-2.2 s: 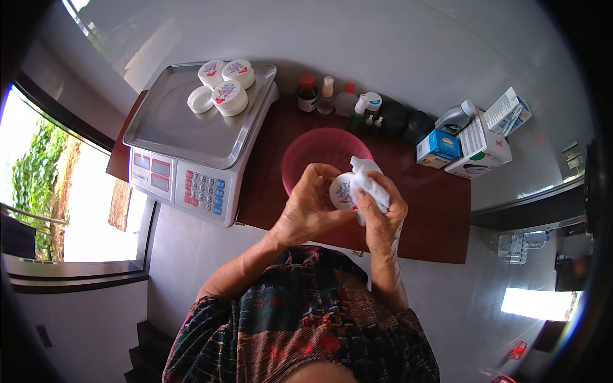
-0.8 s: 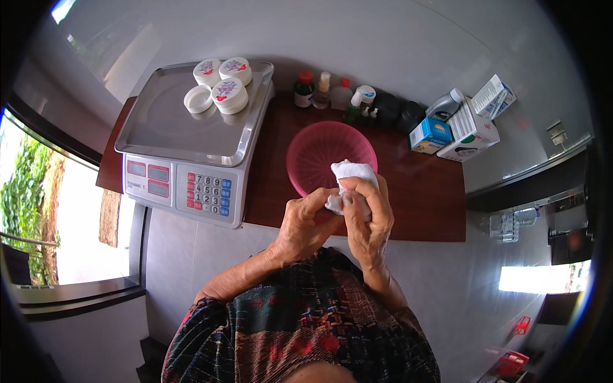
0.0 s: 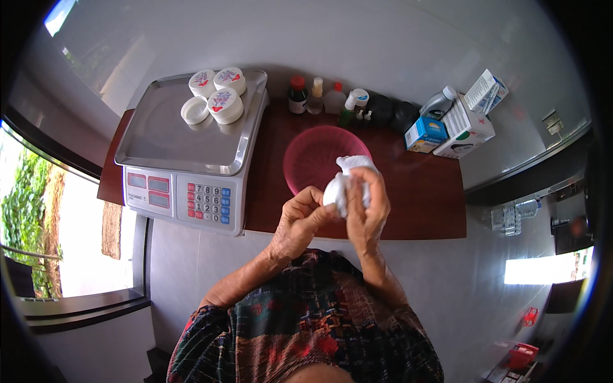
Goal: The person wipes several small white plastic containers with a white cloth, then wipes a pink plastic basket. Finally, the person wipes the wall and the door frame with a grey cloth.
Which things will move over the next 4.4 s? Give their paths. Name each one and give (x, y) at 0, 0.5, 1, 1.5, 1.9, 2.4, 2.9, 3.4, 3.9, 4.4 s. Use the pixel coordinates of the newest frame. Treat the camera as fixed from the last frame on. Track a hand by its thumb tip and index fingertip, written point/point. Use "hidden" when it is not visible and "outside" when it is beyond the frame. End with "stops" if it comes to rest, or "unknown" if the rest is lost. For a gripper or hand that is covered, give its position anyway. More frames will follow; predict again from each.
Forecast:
white plastic jar lid with printed label: (335, 195) (335, 197) (336, 202) (337, 207) (337, 211) (330, 209) (323, 208) (326, 204) (319, 204) (319, 191)
white cloth: (353, 179) (353, 177) (343, 196) (335, 191) (355, 175) (339, 196) (336, 186) (346, 202) (324, 196) (337, 191)
left hand: (332, 207)/(328, 204) (328, 205)/(323, 206) (342, 237)/(322, 231) (335, 223)/(326, 212) (345, 230)/(326, 221) (338, 226)/(327, 215) (335, 220)/(330, 207) (326, 209)/(332, 198) (330, 215)/(329, 205) (318, 191)/(327, 181)
right hand: (349, 181)/(353, 170) (348, 176)/(352, 167) (339, 193)/(340, 187) (327, 202)/(336, 177) (348, 174)/(356, 156) (329, 200)/(341, 180) (331, 187)/(337, 170) (340, 206)/(348, 189) (326, 203)/(325, 183) (327, 205)/(344, 177)

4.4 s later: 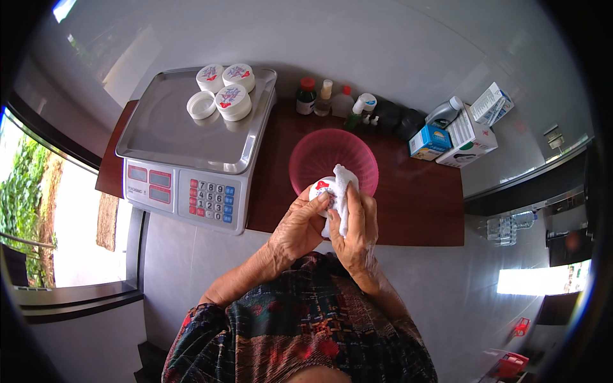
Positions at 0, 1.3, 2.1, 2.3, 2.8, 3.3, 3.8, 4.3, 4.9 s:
white plastic jar lid with printed label: (325, 193) (323, 176) (339, 201) (344, 206) (348, 207) (327, 203) (341, 195) (337, 198) (333, 202)
white cloth: (343, 195) (354, 213) (353, 199) (364, 196) (388, 187) (334, 218) (357, 200) (348, 196) (346, 193)
left hand: (324, 193)/(333, 184) (307, 180)/(320, 179) (327, 199)/(340, 196) (329, 201)/(339, 201) (334, 205)/(340, 205) (324, 192)/(329, 208) (344, 219)/(341, 202) (347, 229)/(349, 202) (339, 217)/(338, 207)
right hand: (333, 208)/(352, 182) (350, 214)/(359, 192) (365, 186)/(353, 176) (369, 184)/(360, 180) (379, 188)/(394, 167) (332, 230)/(337, 199) (359, 211)/(355, 182) (357, 192)/(356, 175) (350, 201)/(346, 180)

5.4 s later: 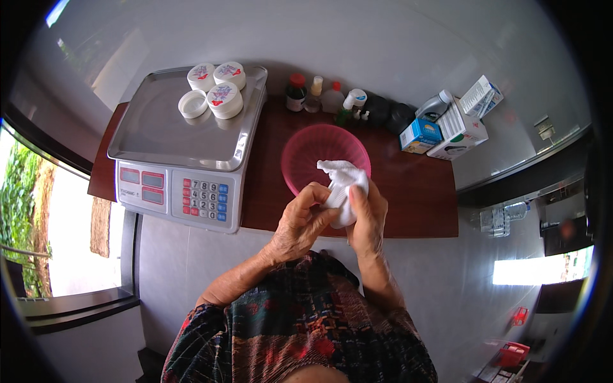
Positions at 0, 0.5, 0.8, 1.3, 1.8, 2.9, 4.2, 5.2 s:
white plastic jar lid with printed label: (335, 198) (336, 197) (329, 191) (317, 181) (327, 180) (319, 189) (315, 200) (313, 198)
white cloth: (348, 187) (352, 188) (332, 188) (325, 189) (315, 207) (338, 197) (322, 226) (327, 210)
left hand: (335, 214)/(333, 202) (336, 218)/(333, 209) (332, 207)/(329, 193) (307, 180)/(320, 175) (303, 180)/(315, 179) (306, 174)/(327, 171) (288, 175)/(326, 186) (288, 170)/(323, 184)
right hand: (351, 190)/(340, 176) (353, 184)/(344, 173) (334, 196)/(335, 179) (324, 206)/(321, 188) (318, 215)/(311, 202) (336, 210)/(340, 188) (321, 238)/(310, 214) (327, 228)/(316, 200)

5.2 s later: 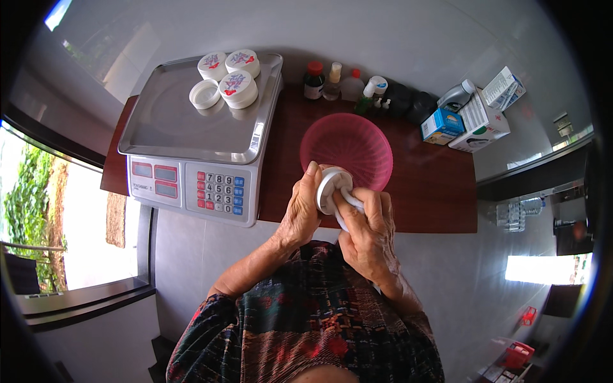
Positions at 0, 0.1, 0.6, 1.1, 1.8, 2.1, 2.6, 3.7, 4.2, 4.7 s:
white plastic jar lid with printed label: (332, 191) (330, 192) (324, 198) (320, 201) (310, 202) (304, 201) (308, 207) (303, 210) (300, 208) (294, 207)
white cloth: (347, 204) (341, 213) (326, 217) (331, 206) (315, 224) (312, 227) (314, 235) (319, 199) (303, 238) (310, 223)
left hand: (306, 163)/(343, 176) (305, 163)/(342, 175) (301, 174)/(339, 186) (296, 171)/(337, 185) (279, 171)/(325, 183) (280, 190)/(318, 180) (288, 189)/(322, 187) (289, 172)/(315, 190) (280, 199)/(310, 188) (265, 192)/(306, 185)
right hand: (346, 222)/(335, 194) (345, 226)/(335, 199) (323, 233)/(313, 207) (325, 221)/(324, 196) (311, 228)/(310, 215) (305, 235)/(304, 218) (304, 245)/(302, 225) (318, 214)/(314, 205) (292, 249)/(288, 224) (304, 238)/(291, 216)

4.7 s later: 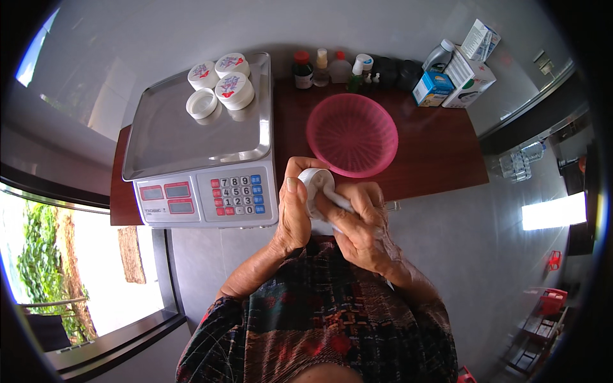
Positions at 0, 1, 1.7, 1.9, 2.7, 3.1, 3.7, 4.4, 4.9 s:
white plastic jar lid with printed label: (317, 189) (323, 187) (325, 191) (327, 189) (328, 191) (320, 184) (331, 185) (325, 185) (320, 185)
white cloth: (335, 202) (344, 195) (342, 201) (341, 215) (335, 222) (336, 183) (356, 181) (367, 208) (326, 196)
left hand: (288, 178)/(322, 167) (294, 164)/(327, 170) (299, 158)/(328, 178) (297, 159)/(326, 172) (298, 162)/(335, 177) (298, 163)/(331, 170) (311, 164)/(341, 169) (288, 163)/(334, 169) (296, 168)/(332, 173)
right hand: (331, 220)/(316, 199) (338, 211)/(330, 195) (340, 217)/(330, 205) (340, 221)/(327, 206) (333, 222)/(324, 201) (330, 205)/(322, 174) (355, 192)/(368, 157) (352, 216)/(361, 190) (331, 216)/(329, 184)

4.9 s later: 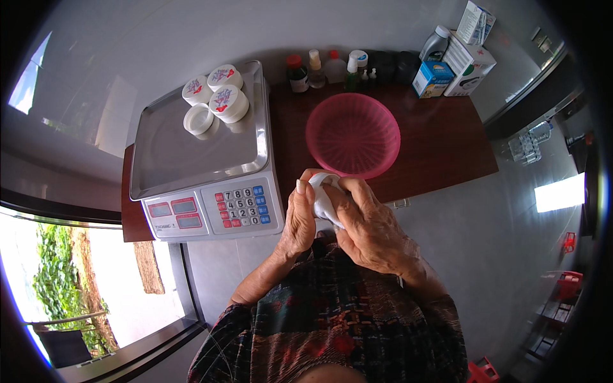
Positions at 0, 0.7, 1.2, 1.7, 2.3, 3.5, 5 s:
white plastic jar lid with printed label: (322, 191) (324, 191) (328, 193) (334, 201) hidden (326, 192) (343, 192)
white cloth: (329, 203) (333, 205) (335, 193) (352, 226) (350, 213) (333, 217) (382, 208)
left hand: (295, 177)/(334, 177) (306, 180)/(333, 178) (299, 183)/(337, 177) (323, 205)/(338, 176) (369, 240)/(351, 186) (311, 200)/(333, 174) (323, 182)/(347, 168)
right hand: (335, 222)/(329, 191) (334, 219)/(331, 204) (339, 207)/(336, 196) (357, 230)/(352, 212) (368, 223)/(359, 213) (337, 225)/(328, 204) (369, 216)/(384, 194)

